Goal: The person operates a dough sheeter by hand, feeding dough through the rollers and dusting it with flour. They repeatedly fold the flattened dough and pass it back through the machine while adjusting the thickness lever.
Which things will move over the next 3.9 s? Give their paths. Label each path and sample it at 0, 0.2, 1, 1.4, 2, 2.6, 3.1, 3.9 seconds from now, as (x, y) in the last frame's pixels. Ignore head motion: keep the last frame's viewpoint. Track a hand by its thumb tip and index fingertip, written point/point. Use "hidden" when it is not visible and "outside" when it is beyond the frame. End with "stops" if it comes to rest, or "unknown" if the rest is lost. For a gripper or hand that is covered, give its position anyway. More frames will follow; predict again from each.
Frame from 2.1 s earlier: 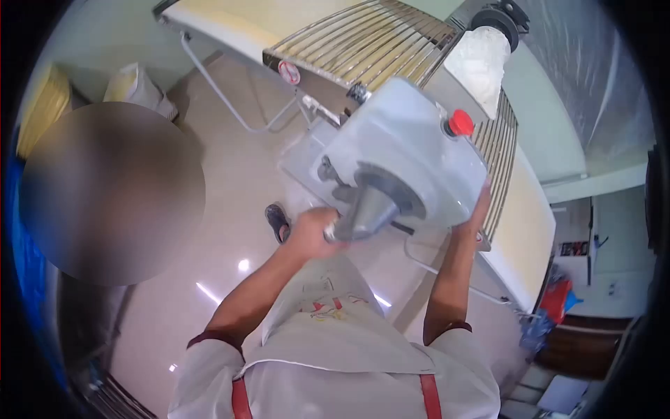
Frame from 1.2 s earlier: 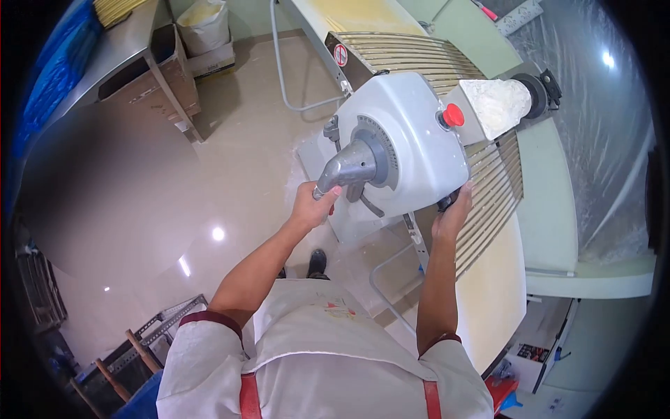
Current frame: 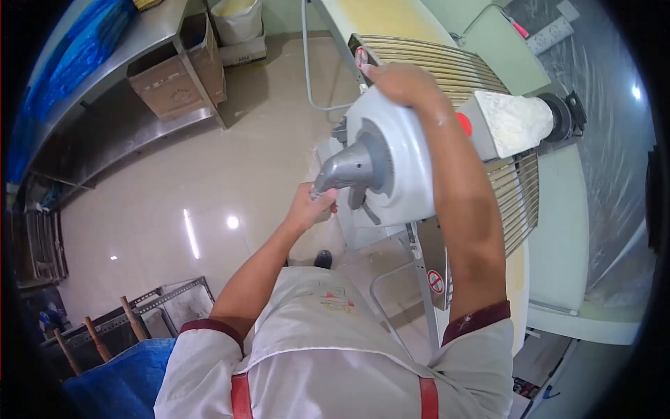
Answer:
gray metal thickness lever: (339, 171) (341, 172) (345, 168) (332, 163) (306, 160) (331, 162) (343, 168) (346, 170)
pale yellow dough sheet: (509, 194) (509, 194) (509, 194) (509, 194) (491, 228) (541, 303) stops
left hand: (337, 190)/(334, 199) (340, 191)/(335, 200) (336, 190)/(328, 189) (330, 182)/(324, 184) (308, 169)/(314, 171) (329, 177)/(321, 180) (335, 189)/(333, 188) (332, 186)/(323, 177)
right hand: (368, 74)/(381, 78) (365, 66)/(381, 80) (375, 89)/(383, 70) (495, 279)/(505, 270) (501, 233)/(510, 224) (492, 252)/(503, 243) (478, 202)/(461, 184) (491, 122)/(490, 118)

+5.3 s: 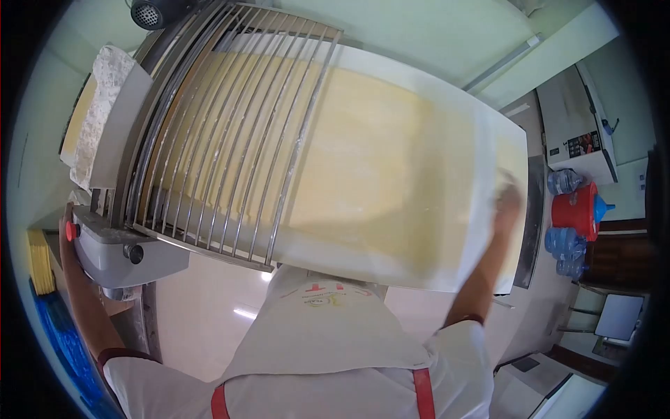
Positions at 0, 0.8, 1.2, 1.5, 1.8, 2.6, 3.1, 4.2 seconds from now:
gray metal thickness lever: (117, 292) (117, 292) (117, 292) (117, 292) (117, 292) (117, 292) (121, 275) (110, 293)
pale yellow dough sheet: (298, 152) (298, 152) (298, 152) (298, 152) (298, 122) (266, 181) (291, 179) (343, 202)
left hand: (72, 209)/(73, 208) (71, 202)/(73, 204) (69, 203)/(71, 206) (70, 211)/(72, 215) (69, 215)/(72, 222) (81, 207)/(80, 207) (130, 290)/(130, 285) (59, 260)/(52, 244)
right hand: (516, 194)/(513, 184) (456, 200)/(455, 187) (470, 222)/(466, 214) (460, 177)/(480, 174) (318, 123)/(321, 102) (363, 198)/(387, 180) (362, 208)/(395, 200) (296, 204)/(307, 175)

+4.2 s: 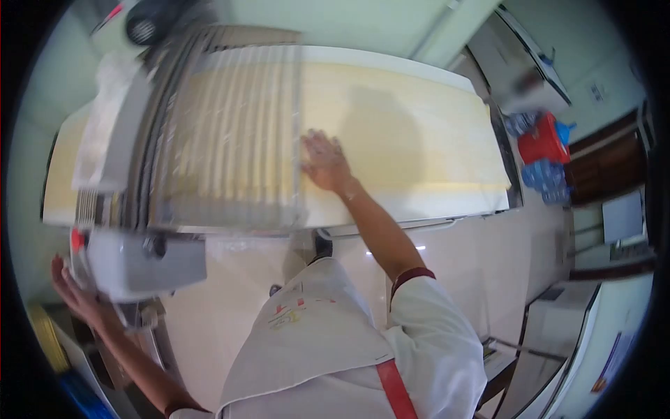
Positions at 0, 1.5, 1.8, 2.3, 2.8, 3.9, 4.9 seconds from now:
pale yellow dough sheet: (351, 131) (305, 121) (270, 133) (232, 138) (212, 145) (71, 180) (71, 180)
left hand: (64, 270)/(55, 257) (65, 245)/(66, 242) (67, 235)/(69, 233) (71, 227)/(73, 227) (71, 224)/(74, 225) (149, 312)/(144, 313) (148, 313)/(141, 312)
right hand: (303, 165)/(308, 138) (386, 94)/(385, 94) (354, 116)/(355, 104) (316, 142)/(310, 129) (263, 181)/(237, 170) (135, 215)/(134, 214) (111, 243)/(114, 219)

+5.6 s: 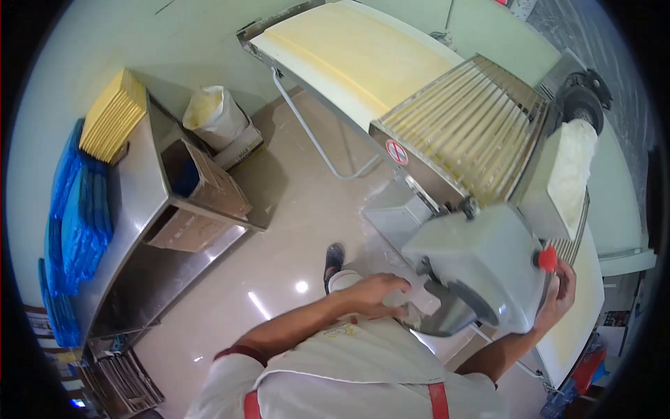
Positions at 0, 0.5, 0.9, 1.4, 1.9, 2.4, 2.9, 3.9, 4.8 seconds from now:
pale yellow dough sheet: (377, 73) (362, 44) (373, 60) (405, 74) (428, 91) (457, 133) (583, 295) stops
left hand: (402, 313)/(406, 290) (374, 87)/(373, 72) (389, 48)/(394, 38) (370, 19)/(373, 20) (377, 59)/(380, 66) (397, 109)/(397, 119) (330, 122)/(332, 119) (436, 320)/(433, 316) (430, 323)/(420, 314)
right hand: (556, 276)/(560, 263) (553, 277)/(552, 272) (554, 299)/(547, 301) (560, 279)/(549, 293) (560, 276)/(550, 288) (562, 270)/(551, 279) (553, 276)/(557, 266) (487, 278)/(487, 260) (465, 226)/(465, 215)

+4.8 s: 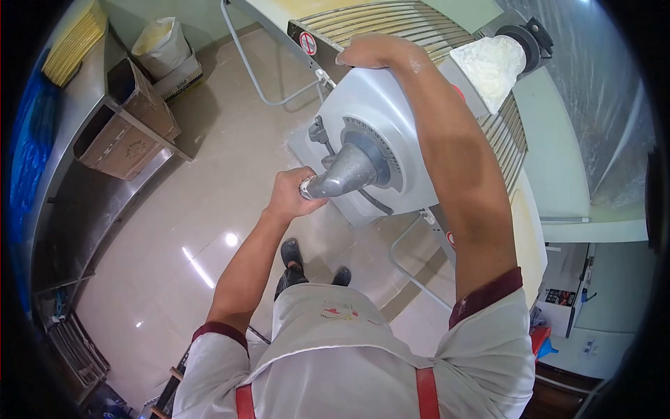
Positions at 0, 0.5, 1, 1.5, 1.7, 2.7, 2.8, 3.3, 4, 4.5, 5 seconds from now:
pale yellow dough sheet: (521, 199) (521, 199) (521, 199) (521, 199) (541, 238) (524, 238) (519, 237) (508, 236) (512, 232) (501, 225) (495, 208)
left hand: (326, 198)/(314, 185) (325, 194)/(312, 184) (325, 194)/(312, 179) (322, 195)/(302, 173) (448, 276)/(443, 261) (502, 247)/(496, 245) (495, 242)/(489, 240) (493, 236)/(488, 234) (496, 245)/(490, 243) (495, 248)/(491, 244) (495, 253)/(490, 251)
right hand: (350, 61)/(356, 64) (349, 59)/(356, 62) (331, 55)/(346, 54) (500, 236)/(512, 224) (498, 247)/(507, 233) (532, 209)/(526, 202) (529, 209)/(524, 203) (527, 202)/(523, 194) (530, 211)/(525, 204) (533, 209)/(529, 197) (530, 216)/(526, 209)

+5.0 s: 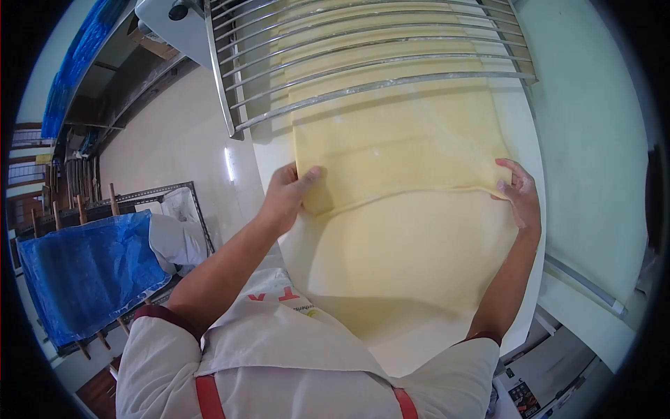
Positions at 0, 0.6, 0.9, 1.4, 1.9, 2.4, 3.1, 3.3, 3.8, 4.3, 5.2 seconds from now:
gray metal thickness lever: (150, 23) (150, 23) (150, 23) (150, 23) (164, 16) (167, 21) (169, 22) (168, 21) (168, 20) (167, 19) (154, 17)
pale yellow dough sheet: (393, 110) (381, 49) (373, 16) outside stops
left hand: (316, 168)/(324, 169) (309, 113)/(312, 111) (301, 151)/(307, 151) (140, 81)/(145, 81) outside (144, 34)/(157, 29) (154, 37)/(159, 27) (152, 36)/(160, 27) (156, 33)/(160, 28) (159, 34)/(161, 28) (141, 30)/(157, 8)
right hand: (497, 183)/(496, 168) (493, 85)/(496, 74) (350, 63)/(357, 32) (357, 130)/(378, 113) outside outside outside outside outside outside outside

